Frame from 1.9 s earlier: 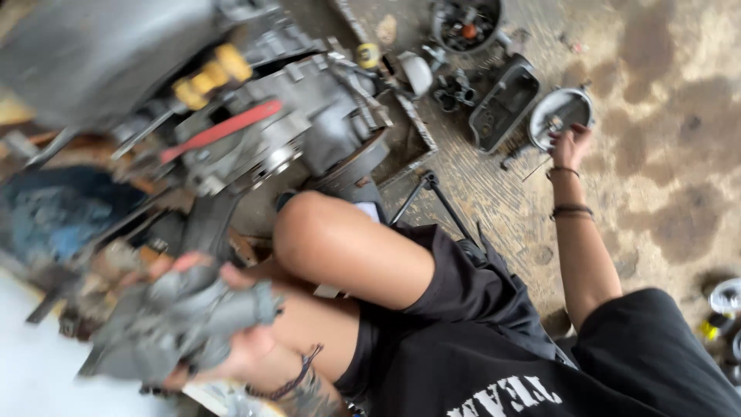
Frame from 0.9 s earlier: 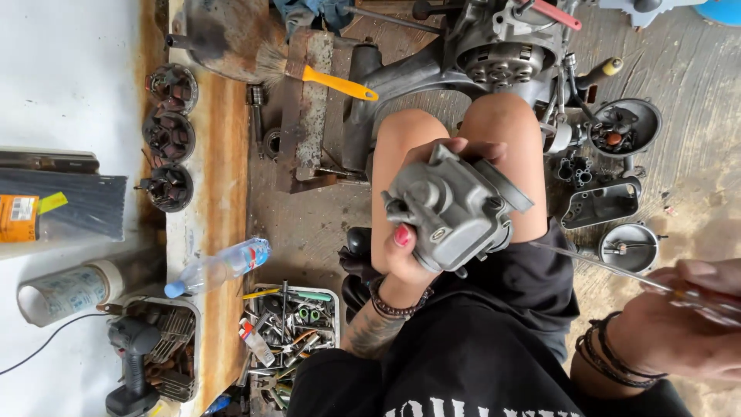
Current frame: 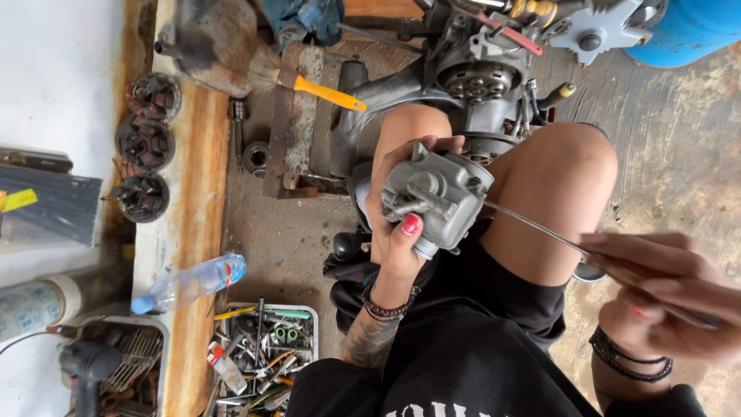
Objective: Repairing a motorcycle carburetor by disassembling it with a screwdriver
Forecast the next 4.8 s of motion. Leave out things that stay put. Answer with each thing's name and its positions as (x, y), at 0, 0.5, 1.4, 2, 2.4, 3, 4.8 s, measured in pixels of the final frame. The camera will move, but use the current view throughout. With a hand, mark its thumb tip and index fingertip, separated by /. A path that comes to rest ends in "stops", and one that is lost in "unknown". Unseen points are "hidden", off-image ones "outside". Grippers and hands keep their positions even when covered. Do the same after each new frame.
grey metal carburetor: (438, 199) (444, 211) (438, 236) (458, 238) (451, 249) (462, 242) (458, 265)
thin screwdriver with amber handle: (602, 259) (646, 266) (664, 270) (631, 255) (655, 261) (532, 265) (613, 314)
left hand: (412, 219)/(421, 144) (379, 197)/(456, 146) (380, 231)/(432, 175) (427, 252)/(457, 185) (448, 283)/(443, 202) (489, 273)/(448, 201) (456, 309)/(456, 222)
right hand: (634, 315)/(610, 272) (707, 308)/(679, 259) (696, 287)/(702, 260) (661, 281)/(664, 243) (677, 270)/(660, 259) (496, 278)/(508, 269) (642, 329)/(605, 293)

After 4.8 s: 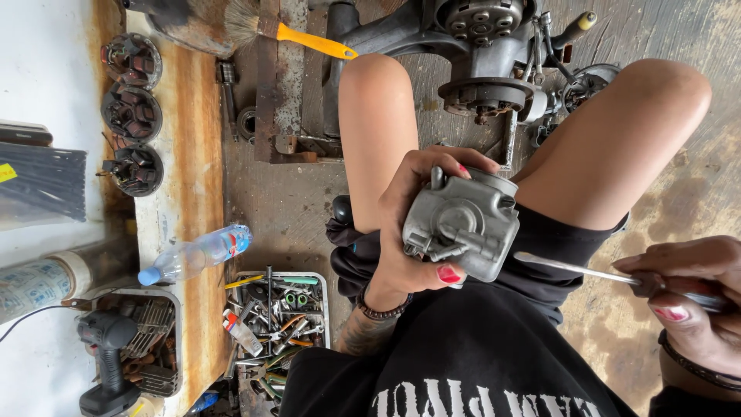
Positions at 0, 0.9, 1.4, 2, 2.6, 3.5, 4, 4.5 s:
grey metal carburetor: (462, 224) (461, 219) (461, 215) (483, 205) (524, 21) outside outside outside
thin screwdriver with amber handle: (631, 280) (631, 265) (621, 273) (635, 240) (709, 60) (657, 102) (659, 160) (655, 114)
left hand: (458, 273)/(461, 175) (476, 253)/(463, 172) (479, 249)/(465, 175) (505, 216)/(494, 163) (536, 31)/outside outside outside outside
right hand: (664, 296)/(623, 258) (636, 276)/(611, 251) (644, 304)/(645, 253) (714, 194)/(706, 202) (708, 75)/(710, 69) (674, 125)/(680, 81) (690, 188)/(684, 164) (646, 127)/(652, 125)

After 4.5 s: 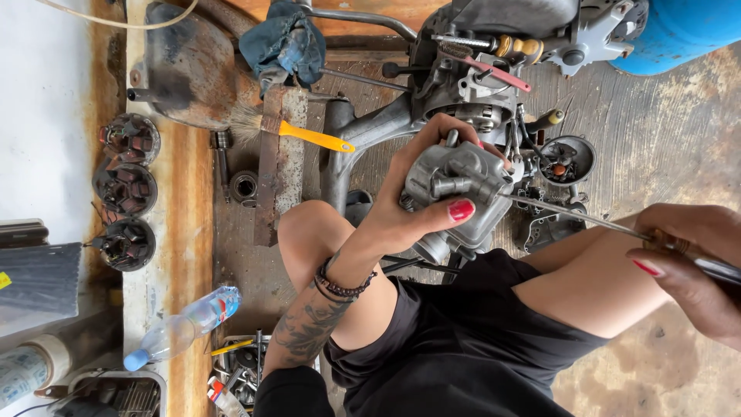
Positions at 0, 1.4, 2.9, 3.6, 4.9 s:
thin screwdriver with amber handle: (631, 232) (591, 266) (586, 252) (593, 267) (577, 258)
left hand: (469, 206)/(474, 149) (460, 219)/(466, 151) (458, 205)/(463, 154) (469, 220)/(480, 161) (468, 221)/(480, 163)
right hand: (625, 245)/(630, 239) (599, 279)/(536, 264) (578, 259)/(650, 282) (600, 260)/(565, 288) (595, 264)/(542, 239)

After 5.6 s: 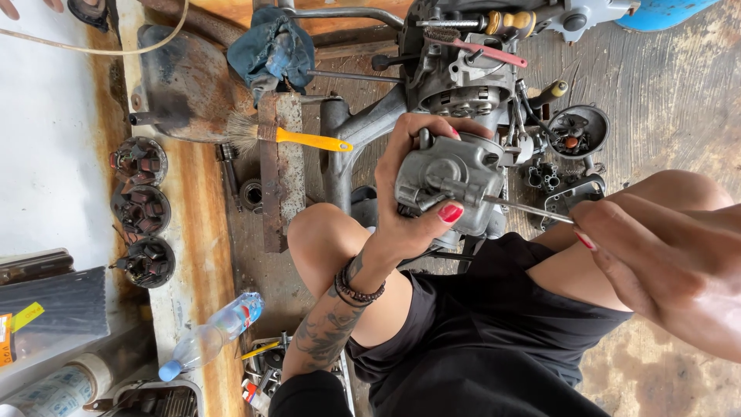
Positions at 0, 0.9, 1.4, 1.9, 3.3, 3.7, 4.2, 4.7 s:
grey metal carburetor: (449, 185) (426, 162) (444, 151) (452, 141) (445, 149) (433, 161) (419, 176) (397, 166)
thin screwdriver with amber handle: (570, 220) (641, 88) (575, 100) (564, 107) (555, 105) stops
large screwdriver with yellow and black handle: (482, 23) (482, 23) (482, 23) (482, 23) (482, 23) (485, 22) (493, 13) (563, 67)
left hand: (457, 201)/(452, 139) (405, 163)/(419, 120) (424, 147)/(434, 112) (429, 135)/(440, 105) (419, 146)/(437, 108) (405, 159)/(428, 116) (386, 172)/(422, 123) (361, 183)/(394, 118)
right hand: (601, 232)/(573, 218) (627, 83)/(627, 75) (583, 101)/(578, 93) (571, 104)/(573, 97) (555, 43)/(556, 28) (498, 31)/(505, 16) (505, 24)/outside (582, 89)/(612, 46)

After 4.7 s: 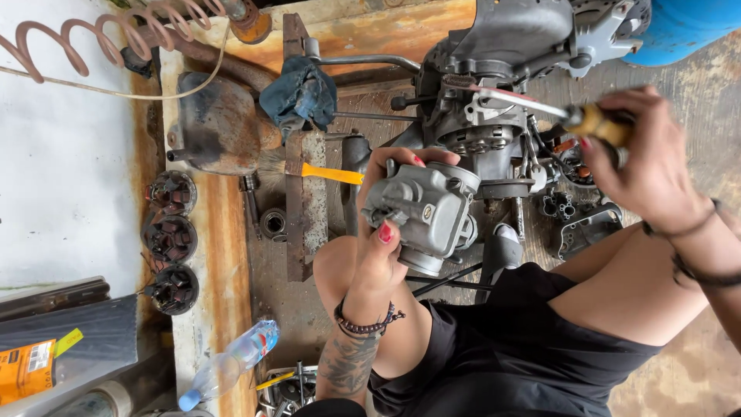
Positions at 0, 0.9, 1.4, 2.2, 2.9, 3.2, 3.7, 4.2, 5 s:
grey metal carburetor: (423, 214) (440, 231) (443, 235) (446, 240) (447, 247) (446, 245) (438, 238) (431, 225) (439, 224)
large screwdriver with yellow and black handle: (570, 116) (618, 288) (633, 307) (647, 314) (660, 323) (662, 323) (652, 320) (612, 275) (590, 256)
left hand: (394, 232)/(418, 170) (438, 268)/(440, 188) (452, 269)/(442, 194) (454, 261)/(457, 204) (448, 263)/(460, 208) (448, 262)/(459, 205) (442, 253)/(448, 195) (447, 228)/(438, 187) (455, 217)/(446, 188)
right hand: (589, 135)/(615, 98) (632, 310)/(600, 259) (655, 338)/(621, 285) (668, 369)/(654, 294) (677, 368)/(650, 297) (677, 371)/(651, 303) (670, 361)/(650, 296) (629, 290)/(609, 245) (611, 275)/(582, 246)

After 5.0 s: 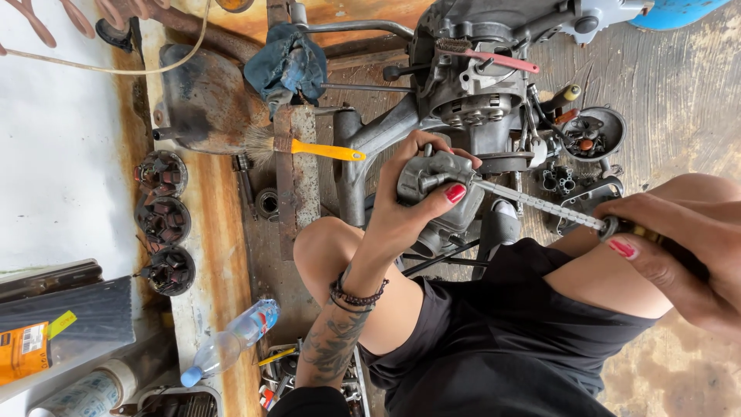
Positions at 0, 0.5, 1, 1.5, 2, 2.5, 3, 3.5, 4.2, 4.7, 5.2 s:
grey metal carburetor: (440, 197) (444, 196) (439, 198) (441, 203) (433, 202) (429, 204) (427, 205) (428, 200) (418, 198) (426, 207) (430, 213)
large screwdriver with yellow and black handle: (604, 227) (618, 228) (618, 238) (633, 256) (615, 253) (613, 260) (614, 259) (611, 250) (592, 227) (584, 238) (586, 245)
left hand: (457, 189)/(447, 158) (461, 190)/(457, 155) (466, 193)/(459, 168) (467, 204)/(463, 173) (455, 204)/(449, 173) (451, 212)/(447, 178) (454, 208)/(446, 178) (453, 204)/(446, 175) (423, 198)/(433, 165) (417, 199)/(446, 169) (414, 198)/(452, 176)
right hand: (623, 247)/(591, 218) (630, 251)/(597, 209) (618, 259)/(612, 227) (668, 254)/(593, 267) (633, 265)/(604, 234) (629, 276)/(596, 251) (631, 275)/(599, 246) (639, 277)/(601, 238) (616, 255)/(579, 192) (589, 280)/(575, 205) (594, 276)/(564, 231)

